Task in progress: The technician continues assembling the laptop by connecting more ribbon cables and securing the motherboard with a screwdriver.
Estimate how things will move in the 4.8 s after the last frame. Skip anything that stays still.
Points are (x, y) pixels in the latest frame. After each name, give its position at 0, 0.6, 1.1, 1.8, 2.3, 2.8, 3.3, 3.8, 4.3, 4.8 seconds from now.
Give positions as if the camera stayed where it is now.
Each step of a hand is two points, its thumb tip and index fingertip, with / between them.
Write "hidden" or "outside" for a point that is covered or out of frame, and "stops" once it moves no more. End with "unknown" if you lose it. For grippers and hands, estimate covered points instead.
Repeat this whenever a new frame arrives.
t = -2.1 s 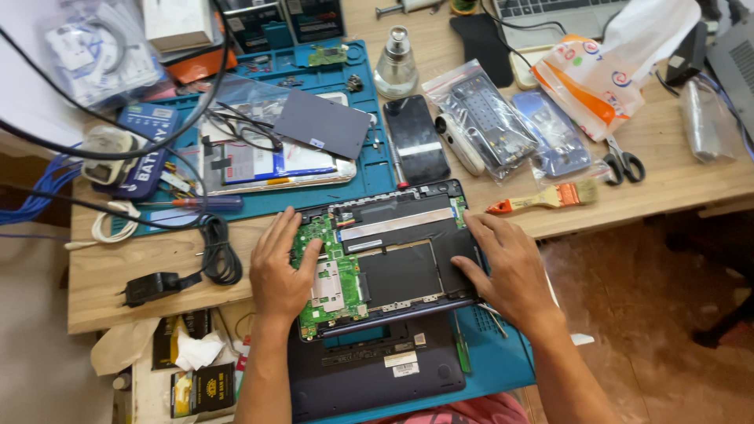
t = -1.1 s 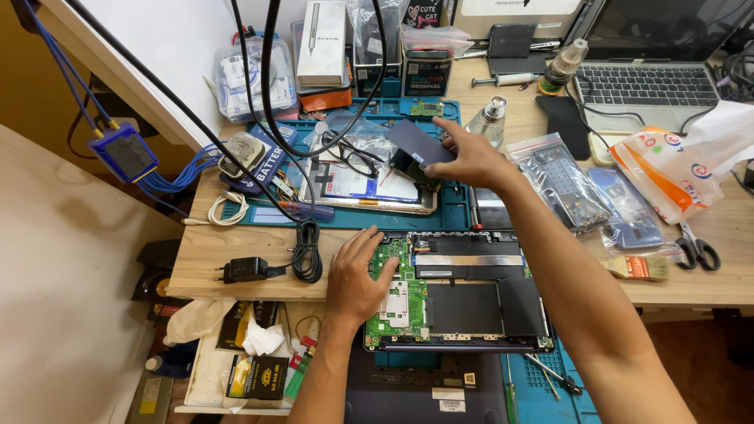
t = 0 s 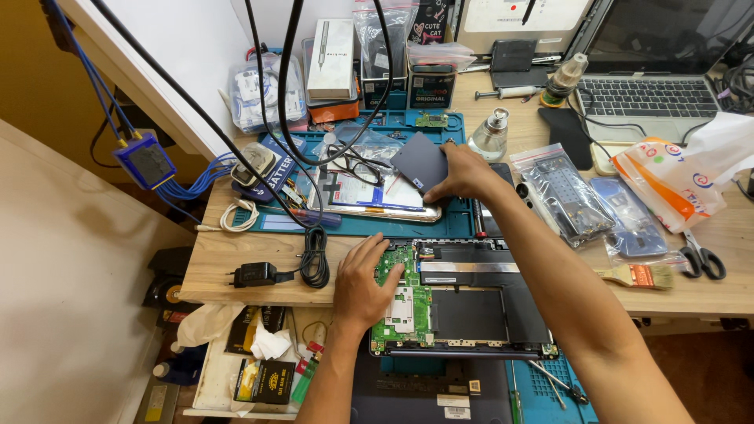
dark 2.5-inch hard drive with white label: (421, 164) (431, 166) (564, 158) (565, 185) (573, 192) stops
small antistatic bag with yellow label: hidden hidden (438, 176) (438, 176) (430, 176) (450, 204) (479, 280) (471, 316) (473, 323) (468, 333)
left hand: (401, 263)/(389, 242) (406, 266)/(394, 242) (403, 268)/(391, 241) (404, 267)/(392, 241) (403, 266)/(390, 242) (402, 265)/(387, 241) (390, 262)/(380, 241) (467, 295)/(462, 292) (469, 294)/(469, 300) (464, 297)/(462, 303)
right hand: (426, 200)/(442, 148) (427, 182)/(446, 159) (575, 166)/(581, 147) (559, 208)/(563, 189) (432, 194)/(446, 160) (466, 187)/(471, 168) (499, 269)/(494, 249) (494, 299)/(490, 295) (492, 311)/(487, 313) (489, 320)/(483, 318)

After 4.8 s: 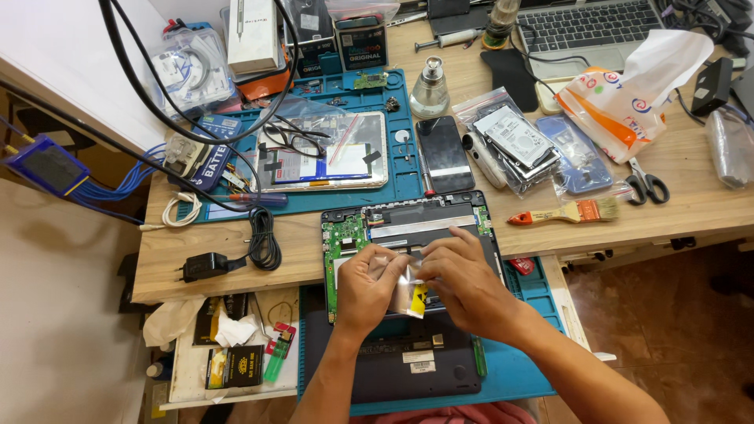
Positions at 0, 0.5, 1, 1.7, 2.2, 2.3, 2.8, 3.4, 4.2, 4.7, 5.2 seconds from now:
small antistatic bag with yellow label: (408, 292) (397, 284) (409, 276) (392, 276) (395, 279) (398, 272) (408, 255) (392, 251) (372, 256) (377, 260) (403, 250)
left hand: (404, 257)/(404, 263) (389, 252)/(388, 263) (389, 252)/(393, 260) (350, 248)/(359, 266) (369, 252)/(363, 244) (372, 259)/(338, 240) (411, 274)/(407, 261) (391, 270)/(396, 267) (392, 277)/(392, 283) (408, 275)/(404, 280) (407, 283)/(405, 290)
right hand: (428, 276)/(421, 275) (421, 277)/(418, 285) (433, 265)/(435, 247) (423, 261)/(413, 244) (420, 268)/(411, 273) (422, 262)/(415, 267) (414, 264)/(409, 270) (408, 267)/(408, 270) (411, 272)/(399, 263) (414, 268)/(405, 266) (421, 262)/(417, 247)

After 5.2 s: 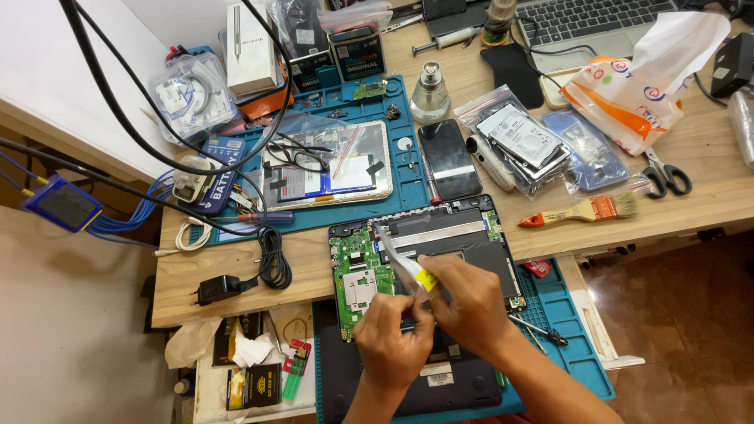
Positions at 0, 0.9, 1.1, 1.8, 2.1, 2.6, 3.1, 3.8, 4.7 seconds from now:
small antistatic bag with yellow label: (406, 266) (391, 274) (397, 283) (385, 288) (396, 281) (372, 270) (375, 274) (376, 268) (392, 270)
left hand: (413, 299)/(412, 308) (394, 308)/(396, 310) (398, 316)/(400, 321) (365, 275)/(362, 245) (368, 257)/(367, 259) (335, 247)/(361, 247) (326, 251)/(350, 251) (332, 241)/(352, 240) (424, 254)/(403, 248)
right hand: (427, 277)/(422, 262) (414, 285)/(402, 269) (423, 286)/(401, 268) (400, 297)/(392, 288) (399, 284)/(391, 271) (400, 293)/(397, 282) (399, 275)/(397, 282) (381, 293)/(377, 287) (409, 235)/(398, 243)

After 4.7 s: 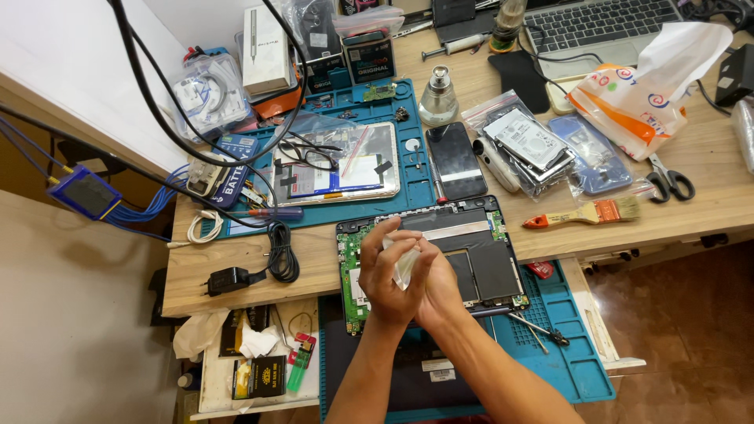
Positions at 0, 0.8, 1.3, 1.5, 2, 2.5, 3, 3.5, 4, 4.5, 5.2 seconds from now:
small antistatic bag with yellow label: (402, 263) (427, 267) (364, 249) (356, 253) (337, 270) (340, 266) (337, 271) (341, 271) (342, 272) (346, 273) (359, 268)
bunch of small black screws: hidden hidden (428, 265) (436, 265) hidden hidden hidden hidden hidden (446, 161) (446, 161)
left hand: (433, 248)/(413, 242) (461, 257)/(438, 244) (315, 227)/(347, 221) (309, 231)/(347, 223) (292, 250)/(335, 236) (301, 247)/(342, 233) (292, 249)/(335, 238) (297, 249)/(338, 237) (298, 248)/(337, 238) (300, 249)/(340, 240) (314, 243)/(353, 235)
right hand: (417, 233)/(406, 240) (422, 239)/(407, 248) (431, 237)/(413, 238) (437, 235)/(418, 233) (444, 183)/(460, 214) (458, 143)/(472, 157) (435, 146)/(457, 150) (439, 146)/(453, 148) (435, 147)/(450, 150) (445, 116)/(443, 140) (364, 316)/(366, 285)

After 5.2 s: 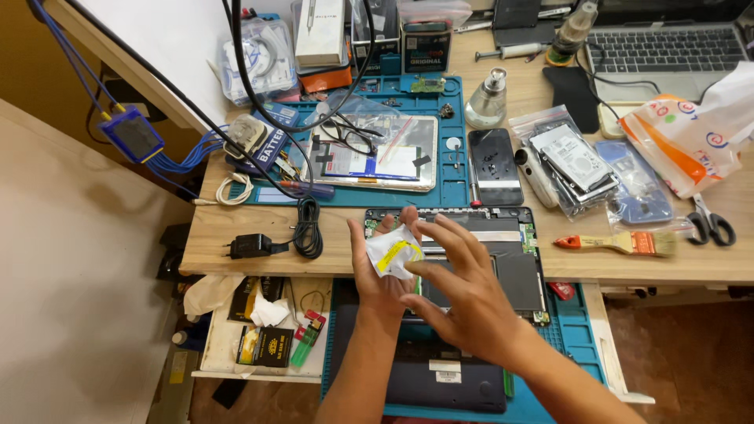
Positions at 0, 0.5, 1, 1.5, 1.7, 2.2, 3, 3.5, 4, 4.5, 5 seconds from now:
small antistatic bag with yellow label: (394, 253) (396, 250) (380, 260) (382, 263) (400, 272) (435, 303) (444, 307) (302, 342) (304, 331) stops
long screwdriver with green handle: (509, 382) (509, 382) (509, 382) (509, 382) (509, 382) (509, 382) (509, 382) (509, 382) (509, 382) (509, 382) (513, 348)
left hand: (350, 221)/(390, 220) (347, 225)/(381, 223) (321, 236)/(358, 232) (320, 240)/(361, 230) (342, 240)/(387, 234) (430, 282)/(439, 282) (447, 288)/(435, 262) (299, 328)/(301, 317) (383, 323)/(359, 270) (398, 328)/(364, 263) (397, 327)/(363, 261)
right hand: (403, 299)/(407, 270) (406, 268)/(403, 274) (473, 215)/(477, 217) (481, 190)/(481, 172) (422, 297)/(413, 251) (453, 283)/(443, 272) (451, 291)/(452, 253) (559, 291)/(552, 272) (567, 313)/(559, 293) (545, 360)/(548, 349) (509, 352)/(514, 351)

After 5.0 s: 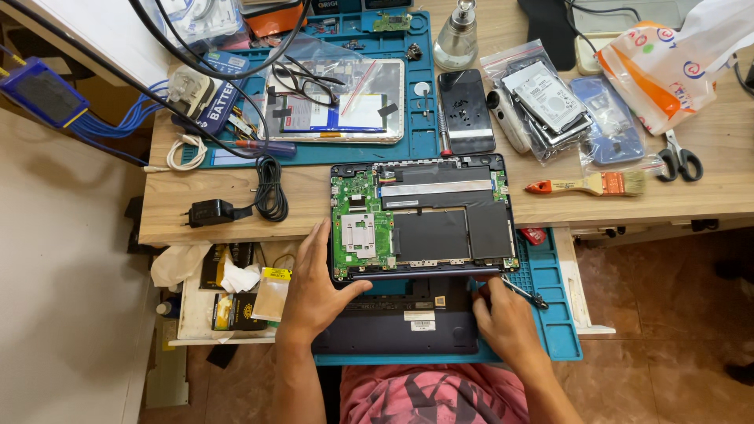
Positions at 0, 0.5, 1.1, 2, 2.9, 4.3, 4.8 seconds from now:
long screwdriver with green handle: (479, 294) (534, 332) (502, 324) (564, 255) (595, 145) (511, 218) (509, 221)
left hand: (368, 283)/(328, 219) (370, 285)/(329, 222) (428, 304)/(433, 303) (430, 279)/(430, 262) (400, 263)/(404, 256) (373, 233)/(383, 221) (370, 239)/(378, 231)
right hand: (481, 298)/(485, 297) (561, 352)/(537, 333) (502, 327)/(484, 323) (534, 266)/(537, 260) (567, 141)/(569, 130) (518, 227)/(519, 217) (518, 231)/(520, 221)

